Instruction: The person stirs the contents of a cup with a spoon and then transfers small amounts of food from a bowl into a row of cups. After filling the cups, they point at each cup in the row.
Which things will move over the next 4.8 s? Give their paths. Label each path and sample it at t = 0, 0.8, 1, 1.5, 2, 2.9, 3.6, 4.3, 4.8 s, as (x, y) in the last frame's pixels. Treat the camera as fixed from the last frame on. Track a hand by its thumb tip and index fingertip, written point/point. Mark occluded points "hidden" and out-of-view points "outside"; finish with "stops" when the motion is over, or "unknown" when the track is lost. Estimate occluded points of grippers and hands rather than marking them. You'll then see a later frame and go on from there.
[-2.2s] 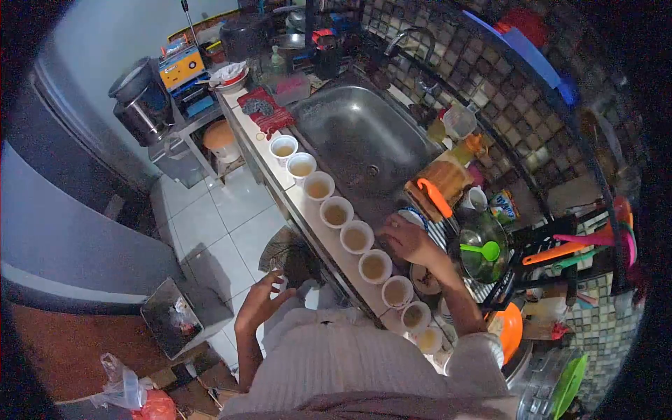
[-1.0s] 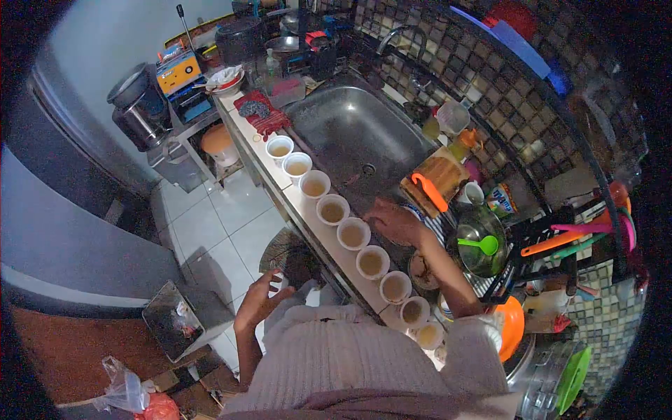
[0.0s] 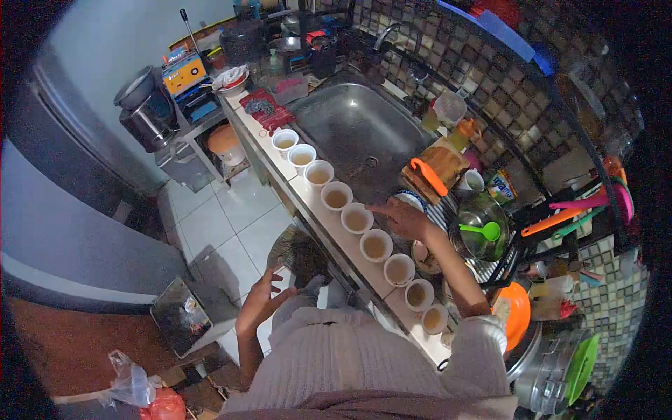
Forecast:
left hand: (295, 291)/(278, 269) (299, 296)/(283, 270) (299, 278)/(283, 253) (298, 260)/(286, 237) (306, 250)/(294, 232) (331, 230)/(329, 226) (341, 227)/(340, 225) stops
right hand: (386, 221)/(374, 210) (393, 221)/(372, 207) (391, 216)/(367, 203) (384, 211)/(361, 201) (391, 214)/(368, 200) (398, 224)/(372, 211) (383, 211)/(360, 199) (421, 222)/(407, 206) (440, 256)/(432, 246)

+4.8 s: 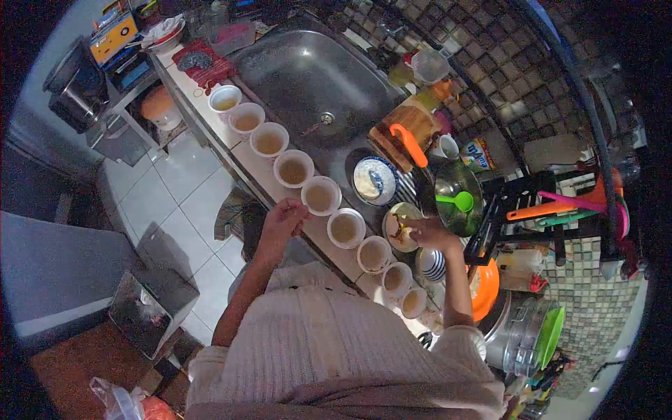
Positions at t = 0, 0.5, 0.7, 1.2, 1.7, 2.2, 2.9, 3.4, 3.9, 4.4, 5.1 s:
left hand: (302, 209)/(304, 210) (304, 209)/(304, 209) (303, 209)/(302, 210) (298, 208)/(300, 209) (302, 207)/(302, 210) (301, 208)/(304, 211) (302, 208)/(302, 211) (302, 209)/(303, 210) (302, 208)/(302, 211) (300, 208)/(302, 211) (240, 234)/(240, 233)
right hand: (415, 232)/(405, 221) (399, 202)/(392, 185) (378, 203)/(378, 188) (376, 193)/(369, 176) (356, 187)/(332, 175) (360, 191)/(336, 179) (365, 209)/(343, 190) (366, 208)/(339, 185) (367, 208)/(346, 186) (365, 199)/(344, 183) (404, 243)/(395, 228)

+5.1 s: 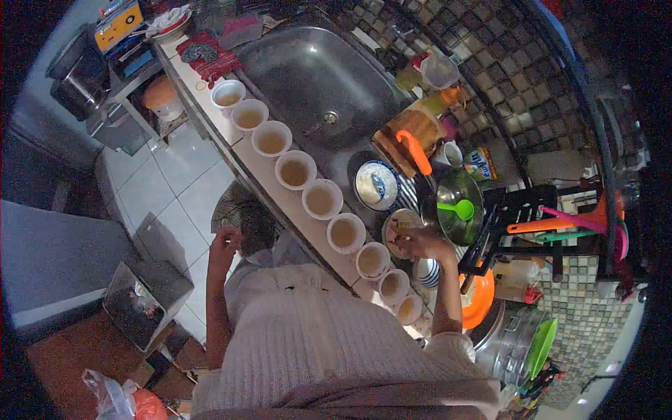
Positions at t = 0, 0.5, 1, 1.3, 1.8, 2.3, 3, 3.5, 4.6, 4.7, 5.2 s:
left hand: (238, 233)/(237, 232) (260, 241)/(254, 238) (265, 249)/(263, 250) stops
right hand: (403, 249)/(395, 234) (424, 224)/(412, 215) (358, 168)/(327, 146) (344, 164)/(309, 149) (347, 172)/(317, 159) (343, 170)/(323, 154) (323, 162)/(297, 152) (340, 170)/(316, 155) (325, 164)/(292, 151) (329, 165)/(297, 151) (346, 182)/(323, 159)

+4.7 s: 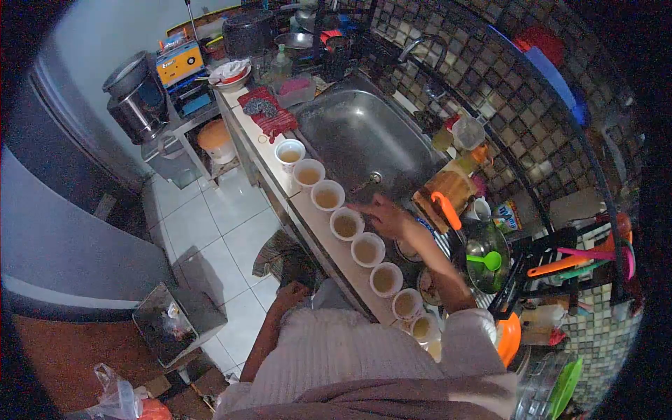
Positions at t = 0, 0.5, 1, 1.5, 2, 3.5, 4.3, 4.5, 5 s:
left hand: (308, 290)/(303, 291) (309, 290)/(305, 292) (307, 289)/(305, 289) (308, 289)/(307, 288) (307, 289)/(305, 289) (309, 290)/(307, 290) (320, 274)/(319, 272) (335, 260)/(337, 255) (353, 258)/(354, 247)
right hand: (374, 220)/(349, 207) (388, 236)/(370, 215) (385, 234)/(367, 218) (385, 246)/(368, 236) (382, 233)/(368, 218) (386, 245)/(369, 232) (386, 250)/(372, 233) (399, 246)/(385, 225) (412, 247)/(400, 225)

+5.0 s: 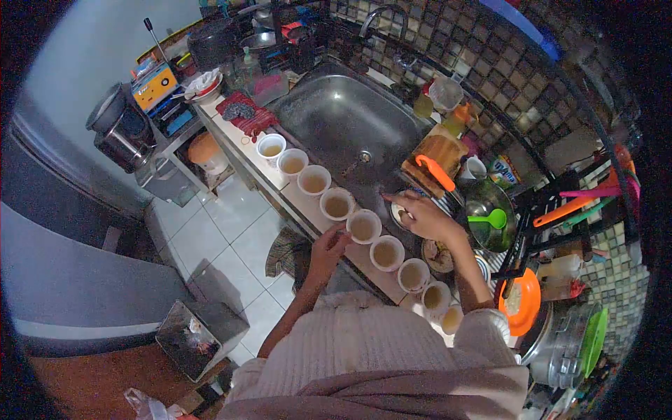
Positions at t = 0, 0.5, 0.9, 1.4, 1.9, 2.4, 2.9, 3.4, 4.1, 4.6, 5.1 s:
left hand: (348, 236)/(348, 226) (344, 236)/(346, 227) (317, 245)/(321, 239) (305, 249)/(308, 243) (283, 259)/(287, 254) (285, 269)/(288, 264) (287, 276)/(289, 272) (279, 283)/(282, 277) (287, 206)/(293, 206) (298, 190)/(303, 192) (292, 185)/(299, 192)
right hand: (406, 216)/(389, 196) (419, 212)/(402, 193) (433, 226)/(424, 209) (417, 242)/(414, 222) (394, 193)/(376, 186) (342, 160)/(324, 154) (335, 170)/(316, 167) (339, 176)/(319, 168) (343, 173)/(323, 164) (349, 184)/(333, 177) (348, 180)/(328, 168)

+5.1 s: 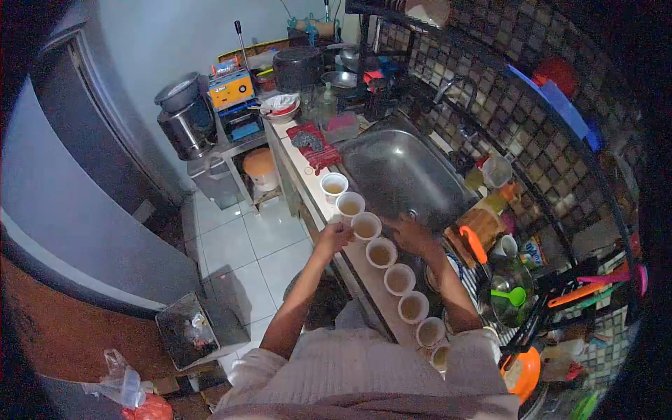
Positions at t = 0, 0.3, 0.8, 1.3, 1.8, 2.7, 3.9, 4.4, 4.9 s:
left hand: (346, 225)/(350, 232) (352, 230)/(353, 236) (352, 227)/(351, 235) (352, 229)/(352, 237) (339, 233)/(342, 233) (329, 286)/(329, 287) (302, 294)/(304, 296) stops
right hand: (397, 234)/(383, 218) (396, 236)/(382, 221) (390, 232)/(378, 218) (390, 232)/(378, 217) (449, 264)/(444, 253) (460, 324)/(457, 309) (376, 207)/(362, 196) (377, 216)/(365, 203) (375, 206)/(363, 196)

